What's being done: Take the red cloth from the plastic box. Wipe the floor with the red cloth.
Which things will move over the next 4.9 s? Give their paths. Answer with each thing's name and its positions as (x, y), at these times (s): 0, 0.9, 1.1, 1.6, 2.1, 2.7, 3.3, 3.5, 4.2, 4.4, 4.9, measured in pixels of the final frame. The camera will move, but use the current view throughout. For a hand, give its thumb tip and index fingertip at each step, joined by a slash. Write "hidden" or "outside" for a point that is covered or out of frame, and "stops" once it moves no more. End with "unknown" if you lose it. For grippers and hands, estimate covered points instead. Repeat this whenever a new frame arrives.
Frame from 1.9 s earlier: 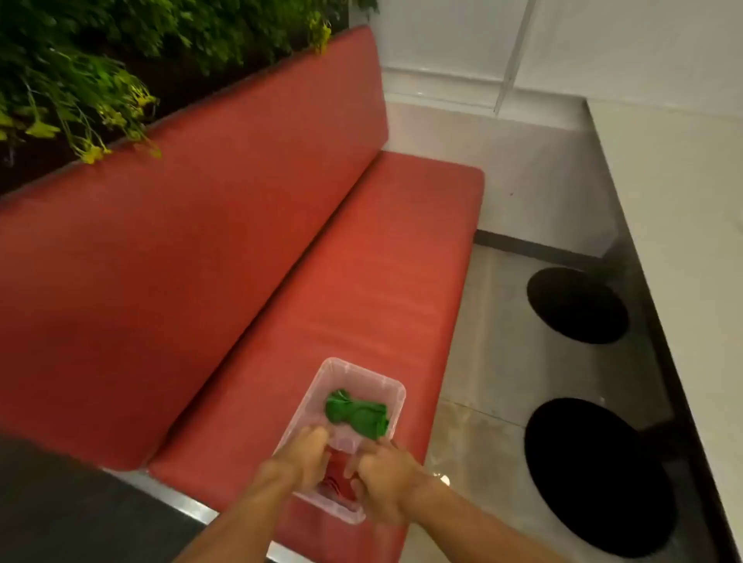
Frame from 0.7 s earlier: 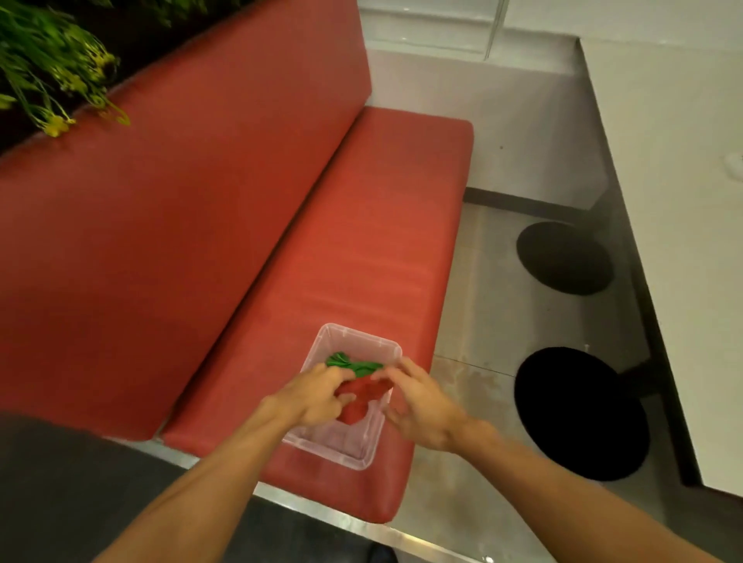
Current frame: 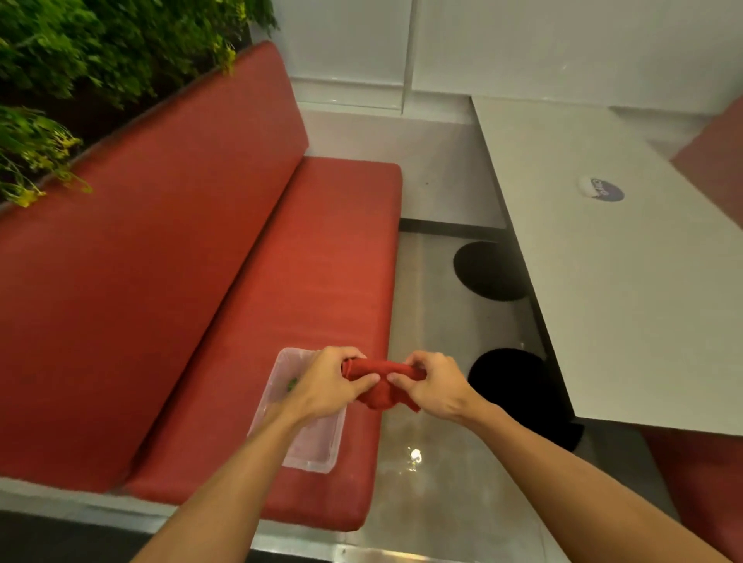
red cloth: (382, 382) (437, 396) (433, 400) (418, 391) (419, 362) (396, 365) (385, 369) (373, 372) (378, 377) (391, 373) (416, 377)
left hand: (378, 378)/(373, 372) (439, 417)/(429, 379) (425, 419)/(419, 388) (415, 389)/(415, 385) (386, 392)/(378, 382) stops
right hand: (389, 376)/(402, 379) (426, 382)/(420, 390) (429, 397)/(427, 395) (415, 387)/(415, 383) (420, 363)/(416, 359) (396, 371)/(395, 357) (386, 376)/(380, 367) (374, 376)/(370, 372) (380, 381)/(373, 371) (393, 376)/(386, 367) (418, 379)/(411, 371)

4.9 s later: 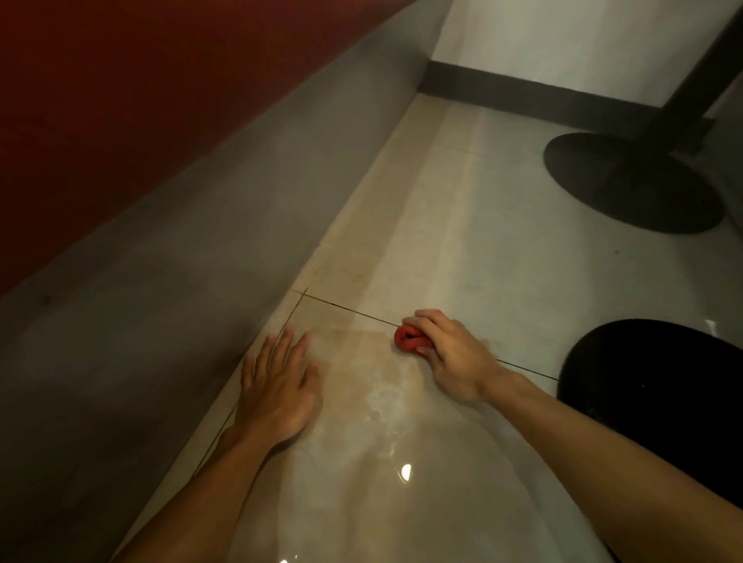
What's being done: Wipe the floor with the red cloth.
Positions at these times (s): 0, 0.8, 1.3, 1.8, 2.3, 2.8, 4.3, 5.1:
red cloth: (416, 337) (505, 362) (489, 355) (500, 359) (362, 321) (392, 319) (344, 351) (371, 356)
left hand: (311, 358)/(305, 326) (312, 357)/(305, 327) (314, 359)/(307, 329) (316, 360)/(308, 329) (315, 359)/(307, 328) (314, 359)/(308, 329) (370, 366)/(365, 330) (396, 368)/(402, 346)
right hand: (420, 341)/(406, 318) (503, 373)/(500, 346) (487, 378)/(490, 339) (493, 382)/(500, 342) (358, 342)/(358, 307) (383, 341)/(388, 310) (441, 380)/(437, 351) (491, 396)/(480, 364)

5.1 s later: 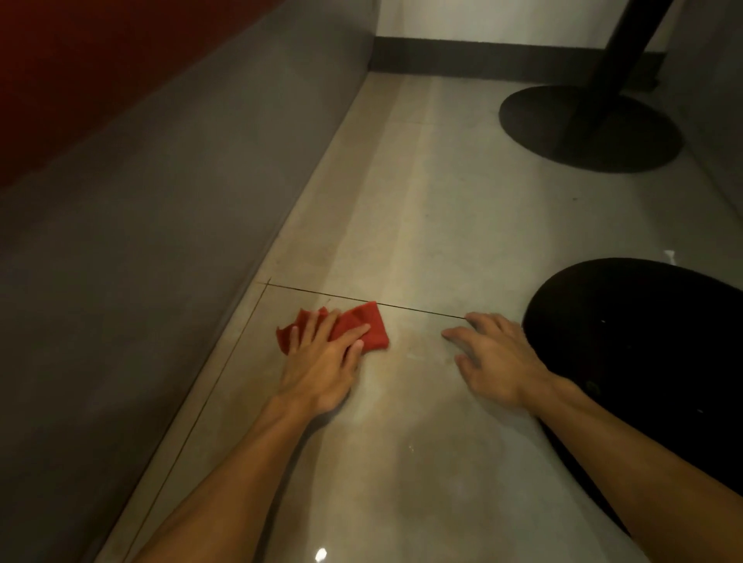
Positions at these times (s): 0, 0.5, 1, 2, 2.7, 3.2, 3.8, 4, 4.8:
red cloth: (334, 331) (382, 333) (410, 343) (297, 340) (359, 341) (424, 349) (461, 352) (461, 364) (296, 351)
left hand: (359, 338)/(365, 317) (413, 342)/(421, 319) (440, 354)/(451, 330) (324, 340)/(330, 316) (380, 349)/(396, 335) (453, 361)/(469, 341) (493, 366)/(506, 344) (487, 380)/(507, 364) (324, 351)/(336, 329)
right hand: (455, 351)/(443, 324) (468, 358)/(458, 326) (476, 358)/(467, 325) (482, 359)/(470, 326) (481, 361)/(468, 327) (502, 359)/(479, 322) (541, 360)/(530, 323) (540, 362)/(530, 324) (451, 361)/(434, 335)

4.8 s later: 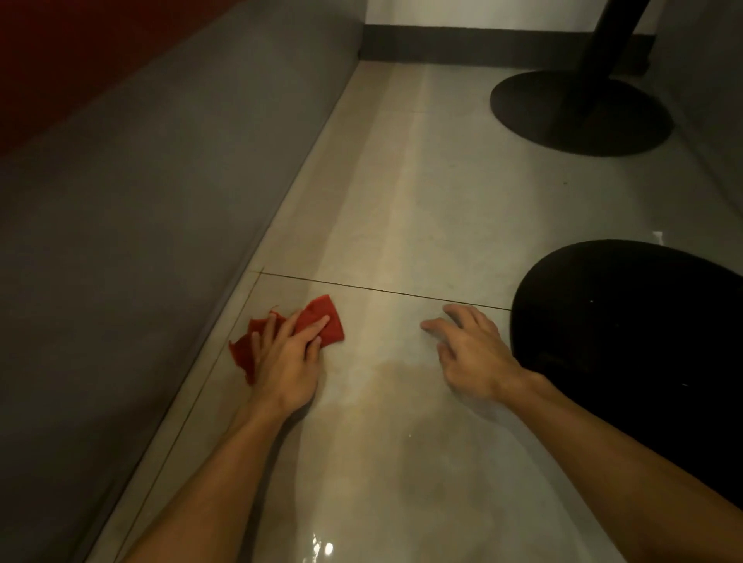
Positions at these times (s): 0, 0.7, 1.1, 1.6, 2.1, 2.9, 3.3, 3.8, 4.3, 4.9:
red cloth: (288, 337) (269, 340) (285, 349) (281, 349) (280, 346) (323, 343) (374, 331) (401, 335) (440, 352) (399, 346)
left hand: (315, 336)/(326, 315) (295, 345)/(306, 319) (313, 353)/(324, 329) (309, 353)/(318, 326) (304, 353)/(319, 338) (356, 351)/(370, 328) (398, 344)/(419, 318) (420, 352)/(446, 326) (459, 364)/(485, 354) (419, 360)/(444, 349)
right hand: (440, 342)/(423, 318) (436, 342)/(422, 319) (430, 345)/(421, 323) (430, 342)/(419, 328) (434, 357)/(418, 330) (479, 364)/(463, 349) (526, 369)/(517, 330) (525, 368)/(518, 331) stops

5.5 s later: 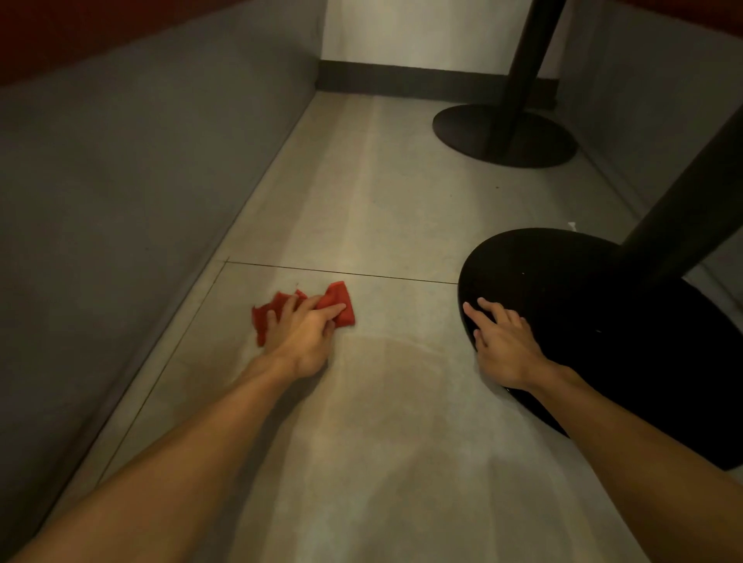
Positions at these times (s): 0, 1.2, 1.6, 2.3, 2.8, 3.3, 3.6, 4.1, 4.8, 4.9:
red cloth: (304, 312) (240, 332) (222, 343) (200, 334) (223, 327) (239, 335) (207, 355) (370, 299) (259, 347) (286, 342)
left hand: (332, 319)/(344, 300) (266, 344)/(277, 313) (172, 408)/(169, 373) (130, 429)/(152, 384) (141, 421)/(150, 383) (146, 422)/(150, 383) (150, 425)/(152, 384) (157, 424)/(154, 386) (164, 426)/(154, 386) (170, 422)/(155, 387)
right hand: (475, 331)/(467, 301) (398, 341)/(385, 324) (238, 352)/(222, 333) (200, 354)/(175, 334) (216, 349)/(196, 335) (246, 345)/(224, 342) (213, 367)/(190, 363) (367, 316)/(353, 302) (252, 363)/(234, 354) (280, 359)/(264, 351)

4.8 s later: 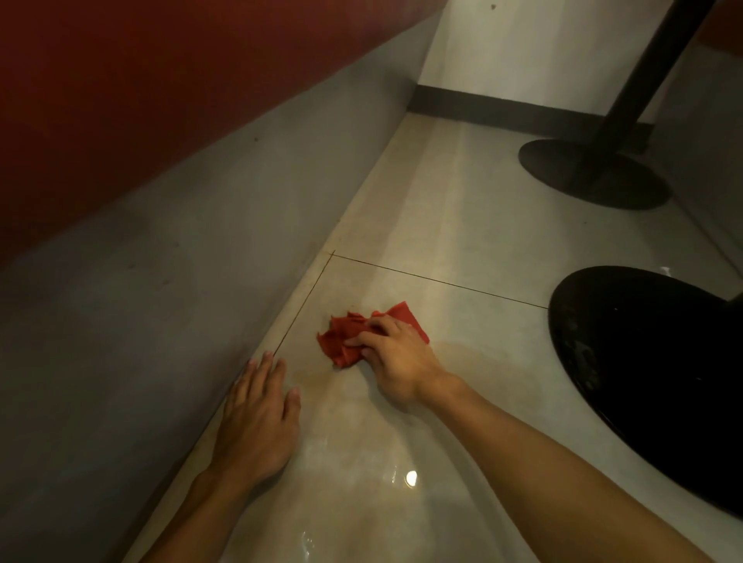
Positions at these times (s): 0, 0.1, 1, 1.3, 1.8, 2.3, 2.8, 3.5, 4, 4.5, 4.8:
red cloth: (369, 334) (392, 334) (486, 341) (485, 340) (461, 345) (481, 345) (470, 349) (389, 341) (344, 333) (327, 343) (322, 358)
left hand: (292, 387)/(278, 352) (294, 385)/(278, 353) (332, 341)/(326, 319) (330, 342)/(326, 320) (332, 344)/(327, 319) (331, 346)/(330, 318) (331, 347)/(330, 317) (318, 346)/(316, 318) (282, 394)/(270, 352) (280, 397)/(270, 354) (278, 401)/(270, 355)
right hand: (363, 347)/(346, 337) (386, 349)/(370, 339) (460, 342)/(456, 323) (466, 348)/(459, 328) (432, 355)/(427, 333) (456, 343)/(466, 315) (450, 351)/(446, 328) (386, 342)/(376, 318) (330, 344)/(342, 309) (303, 364)/(312, 324) (315, 370)/(311, 340)

